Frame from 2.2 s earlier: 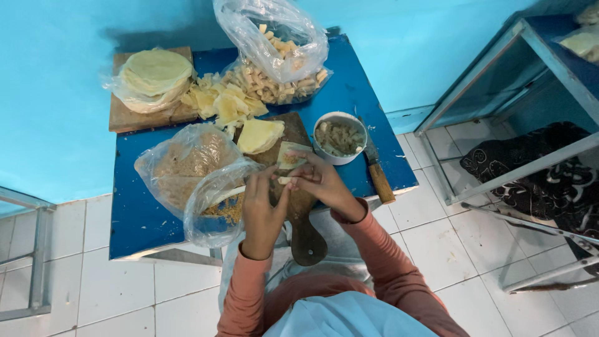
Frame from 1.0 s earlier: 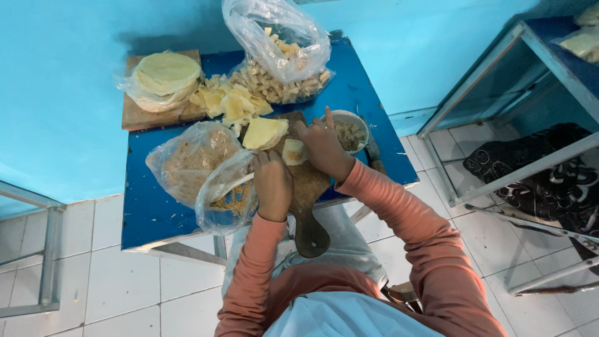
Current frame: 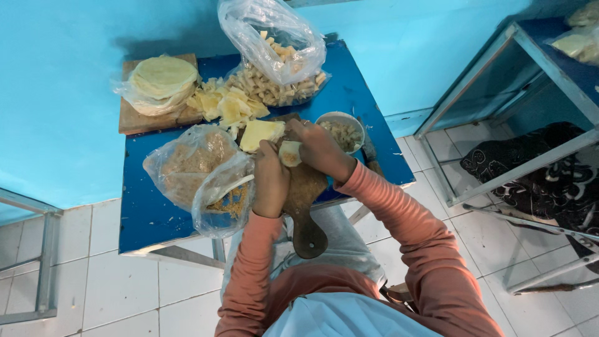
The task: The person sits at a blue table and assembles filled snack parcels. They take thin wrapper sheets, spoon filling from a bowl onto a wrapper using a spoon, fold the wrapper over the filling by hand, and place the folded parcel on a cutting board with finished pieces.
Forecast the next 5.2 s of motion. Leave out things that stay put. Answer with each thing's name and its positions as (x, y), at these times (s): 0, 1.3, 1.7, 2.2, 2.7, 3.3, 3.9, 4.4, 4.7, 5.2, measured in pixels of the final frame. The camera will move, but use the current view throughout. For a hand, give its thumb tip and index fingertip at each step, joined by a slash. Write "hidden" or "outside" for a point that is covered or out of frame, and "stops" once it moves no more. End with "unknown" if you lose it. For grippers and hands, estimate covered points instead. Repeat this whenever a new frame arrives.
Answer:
thin wrapper with filling: (290, 154) (295, 200) (295, 199) (296, 199) (296, 199) (296, 194) (296, 193) (299, 191) (300, 191) (296, 188)
white plastic spoon: (234, 185) (234, 189) (228, 186) (230, 190) (240, 193) (309, 180) (308, 188) (252, 178) (243, 185) (243, 185)
left hand: (279, 156)/(273, 144) (285, 201)/(283, 195) (287, 204)/(285, 194) (289, 204)/(285, 195) (291, 201)/(284, 190) (282, 202)/(279, 189) (282, 196)/(278, 186) (286, 200)/(286, 192) (290, 200)/(290, 191) (291, 203)/(293, 193)
right hand: (302, 141)/(289, 126) (255, 182)/(248, 174) (245, 186)/(240, 172) (246, 184)/(243, 174) (259, 181)/(262, 168) (336, 179)/(344, 174) (338, 199)/(336, 190) (281, 176)/(271, 153) (315, 191)/(320, 163) (304, 193)/(308, 169)

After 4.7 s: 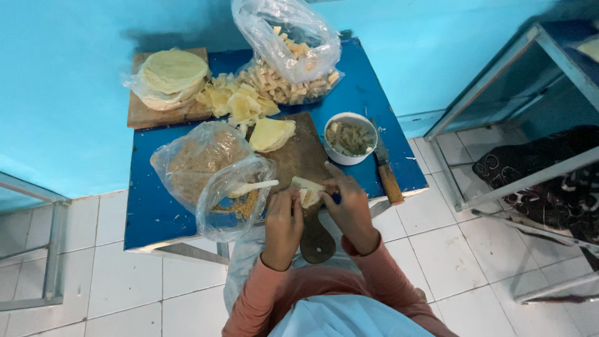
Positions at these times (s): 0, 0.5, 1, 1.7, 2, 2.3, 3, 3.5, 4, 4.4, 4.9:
thin wrapper with filling: (308, 192) (303, 190) (300, 190) (296, 186) (296, 186) (295, 188) (293, 190) (293, 182) (293, 175) hidden hidden
left hand: (297, 200)/(297, 191) (298, 203)/(300, 194) (297, 203)/(299, 194) (295, 203)/(297, 197) (292, 199)/(295, 194) (296, 204)/(295, 196) (289, 194)/(291, 189) (288, 188)/(288, 185) (291, 188)/(281, 173) (307, 197)/(300, 182) (310, 200)/(304, 187)
right hand: (322, 192)/(329, 163) (312, 193)/(316, 169) (313, 208)/(307, 180) (307, 197)/(300, 177) (305, 195)/(295, 177) (304, 199)/(295, 179) (298, 194)/(289, 171) (301, 190)/(291, 169) (300, 182)/(299, 150) (338, 167)/(324, 130) (288, 132)/(270, 114)

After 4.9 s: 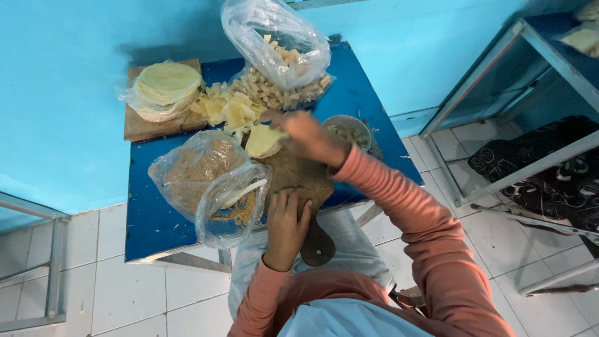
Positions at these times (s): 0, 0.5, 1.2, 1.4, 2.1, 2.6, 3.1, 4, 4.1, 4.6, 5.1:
small stack of yellow wrappers: hidden (256, 147) (280, 183) (283, 188) (283, 199) (279, 200) (285, 197) (278, 206) (278, 206) (280, 202) (288, 201)
thin triangular wrapper sheet: hidden hidden hidden hidden (311, 173) (290, 169) (294, 167) hidden hidden hidden hidden
left hand: (309, 203)/(303, 191) (308, 202)/(302, 190) (284, 203)/(279, 189) (288, 203)/(282, 193) (280, 206)/(274, 198) (276, 208)/(269, 197) (284, 211)/(282, 198) (278, 205)/(271, 199) (277, 208)/(270, 198) (273, 206)/(274, 204) (283, 209)/(281, 206)
right hand: (283, 137)/(265, 120) (268, 143)/(237, 129) (293, 201)/(285, 173) (297, 205)/(296, 187) (326, 165)/(334, 142) (298, 182)/(297, 158) (297, 207)/(299, 192) (309, 168)/(305, 157) (302, 178)/(297, 163) (299, 186)/(295, 170) (299, 206)/(301, 196)

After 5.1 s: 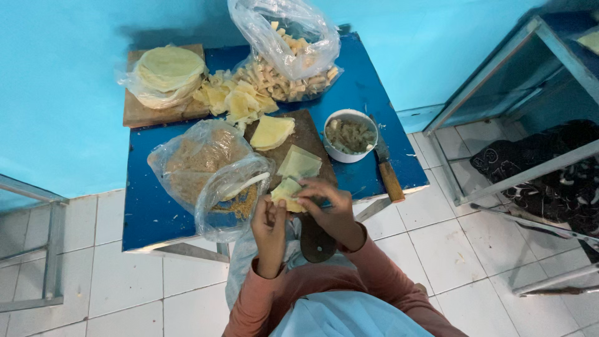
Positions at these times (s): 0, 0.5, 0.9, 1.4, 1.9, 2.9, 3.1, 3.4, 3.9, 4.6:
small stack of yellow wrappers: (288, 195) (276, 198) (276, 199) (279, 198) (290, 195) (277, 200) (279, 200) (292, 196) (288, 205) (278, 204)
thin triangular wrapper sheet: hidden hidden hidden hidden hidden hidden hidden hidden (312, 188) (302, 181)
left hand: (283, 202)/(282, 199) (265, 202)/(266, 197) (266, 203)/(268, 197) (268, 204)/(268, 194) (285, 208)/(284, 196) (270, 204)/(268, 202) (271, 204)/(269, 198) (279, 208)/(284, 196) (284, 207)/(282, 205) (271, 206)/(270, 206)
right hand: (299, 200)/(302, 190) (316, 165)/(317, 152) (305, 181)/(301, 170) (303, 194)/(305, 177) (303, 201)/(304, 187) (308, 192)/(306, 184) (307, 196)/(307, 183) (294, 210)/(300, 191) (323, 188)/(326, 166) (309, 195)/(310, 188)

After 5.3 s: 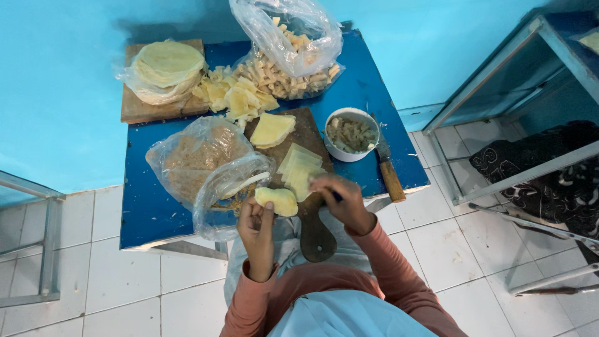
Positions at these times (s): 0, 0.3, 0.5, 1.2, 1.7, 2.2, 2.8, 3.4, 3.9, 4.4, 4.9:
small stack of yellow wrappers: (276, 200) (276, 200) (275, 201) (276, 202) (289, 199) (288, 207) (276, 205) (277, 204) (279, 204) (285, 196) (283, 189)
thin triangular wrapper sheet: hidden hidden hidden hidden hidden (307, 198) (303, 185) (308, 189) stops
left hand: (270, 204)/(268, 200) (269, 203)/(267, 202) (268, 205)/(267, 202) (269, 207)/(268, 203) (281, 208)/(282, 197) (283, 207)/(281, 203) (268, 204)/(270, 202) (270, 203)/(271, 199) (271, 205)/(272, 201) (278, 207)/(278, 195) (281, 209)/(281, 190)
right hand: (319, 185)/(314, 183) (310, 172)/(301, 161) (310, 171)/(300, 161) (308, 168)/(293, 153) (291, 211)/(294, 193) (317, 191)/(319, 171) (317, 191)/(313, 185) (325, 189)/(314, 180) (308, 171)/(294, 159) (294, 206)/(298, 183) (294, 196)/(284, 168)

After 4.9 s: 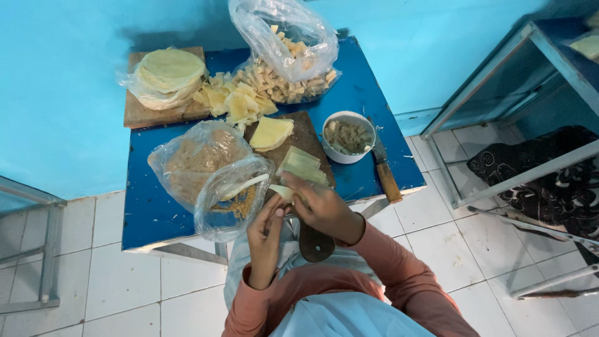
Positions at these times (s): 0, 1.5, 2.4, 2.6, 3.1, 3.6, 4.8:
small stack of yellow wrappers: (283, 192) (267, 135) stops
left hand: (280, 212)/(280, 194) (288, 210)/(293, 194) (288, 211)/(291, 197) (288, 211)/(290, 197) (304, 214)/(301, 193) stops
right hand: (293, 199)/(283, 171) (369, 161)/(365, 147) (353, 166)/(355, 153) (352, 172)/(352, 152) (320, 191)/(300, 175) (320, 183)/(309, 167) (312, 172)/(298, 158)

